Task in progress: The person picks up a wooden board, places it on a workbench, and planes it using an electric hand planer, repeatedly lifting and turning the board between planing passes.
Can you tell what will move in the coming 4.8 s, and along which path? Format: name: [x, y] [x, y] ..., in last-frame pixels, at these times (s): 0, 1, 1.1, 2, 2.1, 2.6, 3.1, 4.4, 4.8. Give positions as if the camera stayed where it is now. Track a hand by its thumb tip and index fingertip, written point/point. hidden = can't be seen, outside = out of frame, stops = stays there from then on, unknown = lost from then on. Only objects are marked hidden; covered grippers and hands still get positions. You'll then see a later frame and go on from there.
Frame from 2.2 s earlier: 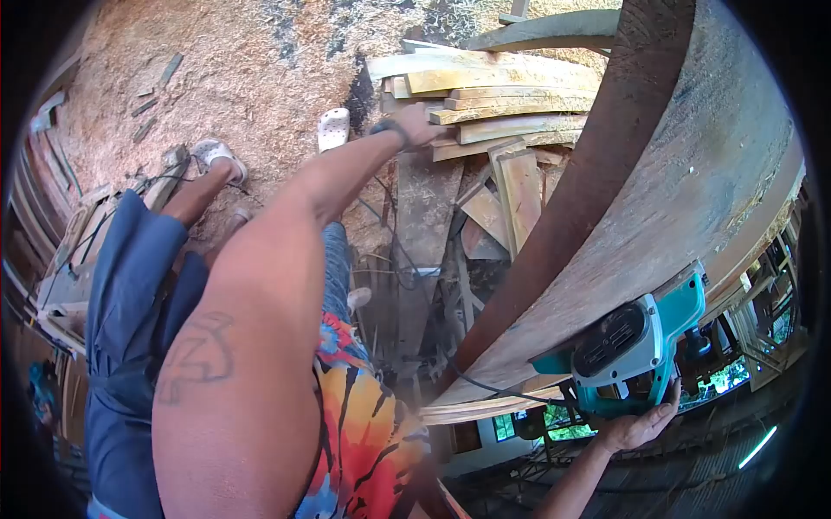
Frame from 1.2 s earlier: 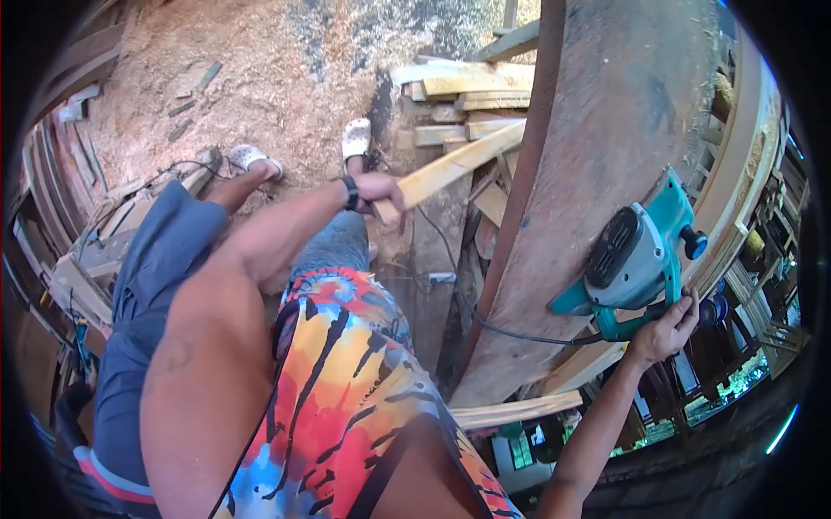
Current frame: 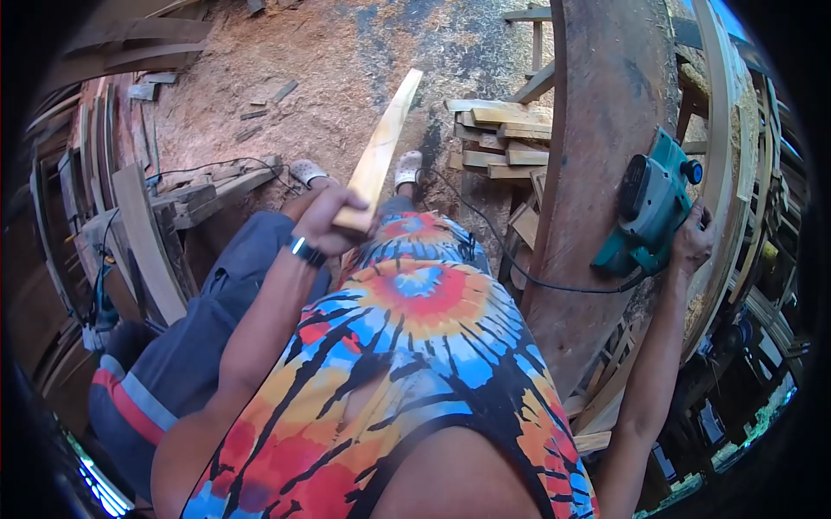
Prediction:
long pale wooden board: [386, 136] [404, 99] [405, 97] [483, 50] [527, 59] [633, 194] [709, 345] [748, 404] [755, 396]
teal electric hand planer: [653, 201] [652, 203] [651, 203] [649, 211] [649, 214] [645, 219] stops
left hand: [363, 200]/[377, 198] [397, 92]/[425, 95] [398, 93]/[424, 94] [481, 126]/[490, 80] [514, 156]/[525, 96] [594, 223]/[627, 219] [673, 370]/[675, 333] [765, 412]/[758, 410] [775, 401]/[771, 402]
right hand: [697, 197]/[701, 209] [696, 195]/[700, 209] [695, 197]/[698, 210] [692, 194]/[697, 206] [693, 196]/[696, 207] [692, 194]/[694, 201] [695, 190]/[694, 192] [700, 197]/[695, 198] [698, 199]/[696, 201]

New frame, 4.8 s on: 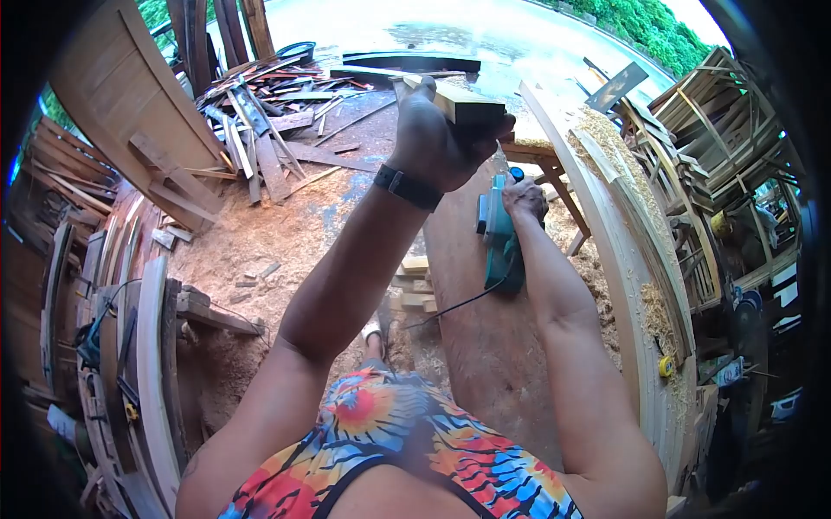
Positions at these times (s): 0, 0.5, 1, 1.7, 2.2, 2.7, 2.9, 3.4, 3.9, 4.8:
long pale wooden board: [454, 100] [431, 137] [432, 190] [433, 174] [449, 118] [442, 100] [440, 101] [452, 102] [468, 100] [446, 99]
left hand: [428, 80]/[489, 87] [416, 166]/[465, 159] [441, 264]/[434, 254] [442, 229]/[435, 220] [487, 159]/[478, 131] [486, 132]/[483, 120] [484, 132]/[482, 119] [497, 134]/[433, 103] [509, 127]/[443, 92] [477, 127]/[419, 98]

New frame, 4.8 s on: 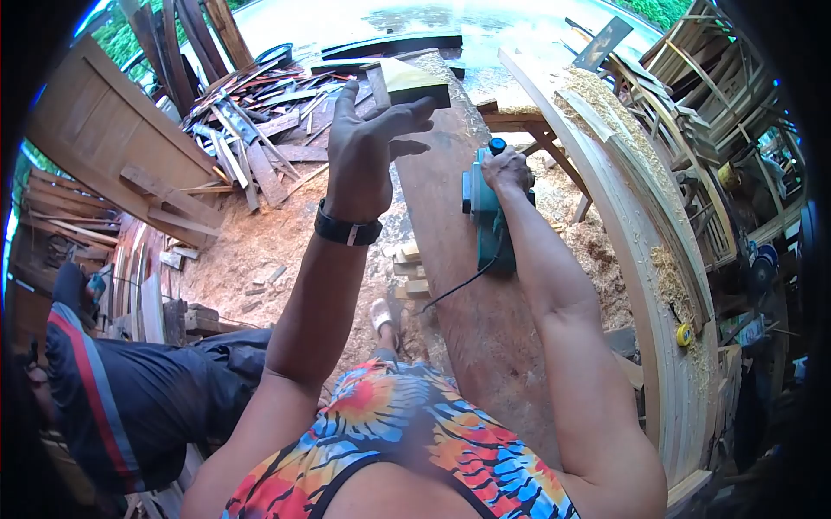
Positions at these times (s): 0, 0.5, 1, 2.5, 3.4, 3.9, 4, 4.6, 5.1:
long pale wooden board: [409, 79] [412, 160] [420, 179] [418, 154] stops
teal electric hand planer: [490, 204] [489, 202] [495, 250] [394, 108] [381, 68] [423, 173] [430, 192] [408, 146] [385, 80]
left hand: [408, 105]/[355, 86] [434, 270]/[407, 201] [433, 299]/[421, 255] [384, 252]/[390, 259] [375, 207]/[374, 217] [371, 284]/[368, 282] [378, 293]/[373, 291] [371, 277]/[364, 278] [366, 234]/[360, 240]
right hand: [488, 152]/[505, 157] [489, 168]/[516, 174] [501, 232]/[505, 237] [399, 97]/[405, 129] [384, 41]/[384, 56] [440, 163]/[438, 190] [445, 185]/[442, 215] [416, 138]/[422, 169] [391, 70]/[396, 91]

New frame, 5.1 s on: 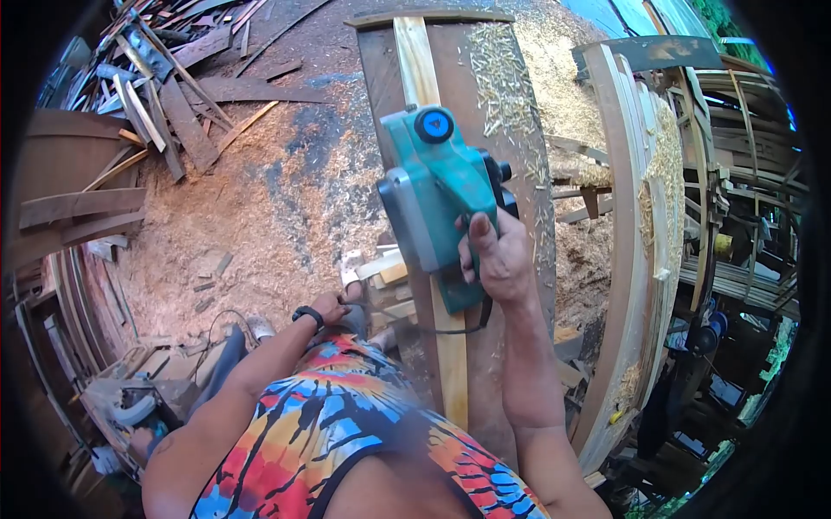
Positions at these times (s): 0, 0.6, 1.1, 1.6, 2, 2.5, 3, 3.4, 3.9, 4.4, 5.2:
long pale wooden board: [449, 327] [449, 327] [449, 327] [466, 408] [441, 427] [483, 492] [520, 515] [542, 498] [545, 498] [529, 508] outside
teal electric hand planer: [441, 201] [414, 56] [485, 351] [521, 437] [516, 438] [516, 443] stops
left hand: [350, 308]/[341, 305] [351, 273]/[352, 282] [366, 323]/[363, 320] [467, 403]/[430, 370] [455, 422]/[428, 393] [478, 513]/[483, 504] outside outside outside outside outside
right hand: [478, 216]/[460, 229] [406, 0]/[419, 25] [494, 382]/[502, 360] [521, 448]/[531, 436] stops

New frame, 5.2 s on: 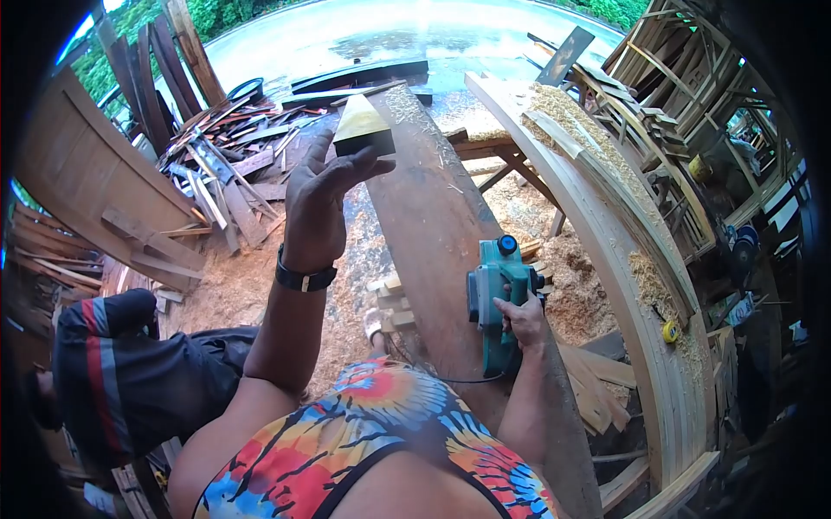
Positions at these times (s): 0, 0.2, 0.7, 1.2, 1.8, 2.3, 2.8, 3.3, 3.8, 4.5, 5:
long pale wooden board: [361, 122] [361, 121] [362, 123] [361, 134] [360, 124] [361, 119] [373, 115] [380, 114] [383, 116] [389, 118] [392, 116]
left hand: [361, 156]/[350, 125] [359, 155]/[350, 127] [365, 160]/[354, 127] [370, 171]/[375, 143] [353, 158]/[374, 143] [357, 151]/[373, 134] [389, 140]/[392, 122] [405, 136]/[400, 117] [406, 137]/[407, 123] [408, 144]/[385, 128] [384, 148]/[401, 141]

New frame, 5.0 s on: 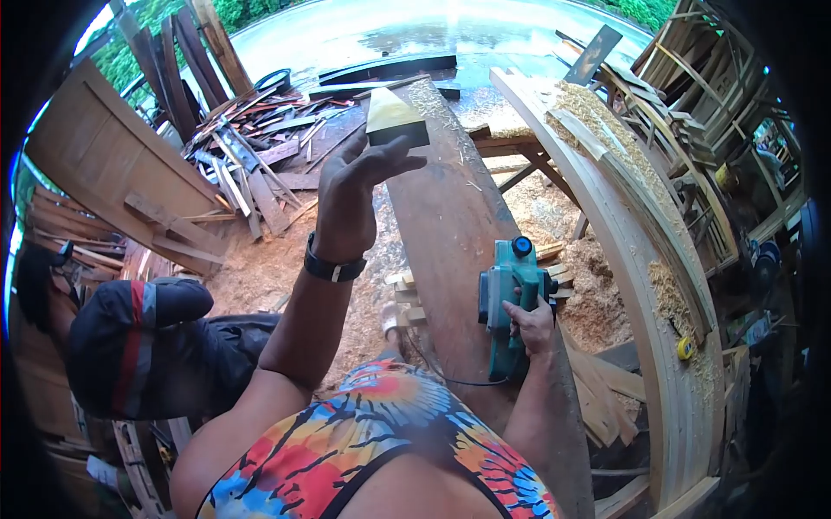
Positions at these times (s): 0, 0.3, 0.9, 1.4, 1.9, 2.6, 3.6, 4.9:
long pale wooden board: [391, 114] [393, 114] [406, 206] [452, 223] stops
teal electric hand planer: [513, 301] [514, 302] [509, 299] [502, 295] [424, 213] [373, 113] [364, 87] [376, 99]
left hand: [382, 147]/[401, 139] [380, 149]/[399, 137] [429, 330]/[411, 280] [433, 341]/[419, 300] [400, 341]/[411, 348] [359, 250]/[356, 254] [359, 207]/[356, 215] [355, 212]/[359, 216]
right hand: [505, 303]/[516, 292] [506, 303]/[516, 293] [516, 293]/[517, 291] [528, 286]/[520, 290] [446, 190]/[443, 208] [373, 104]/[383, 126] [368, 73]/[372, 90] [366, 68]/[372, 80]

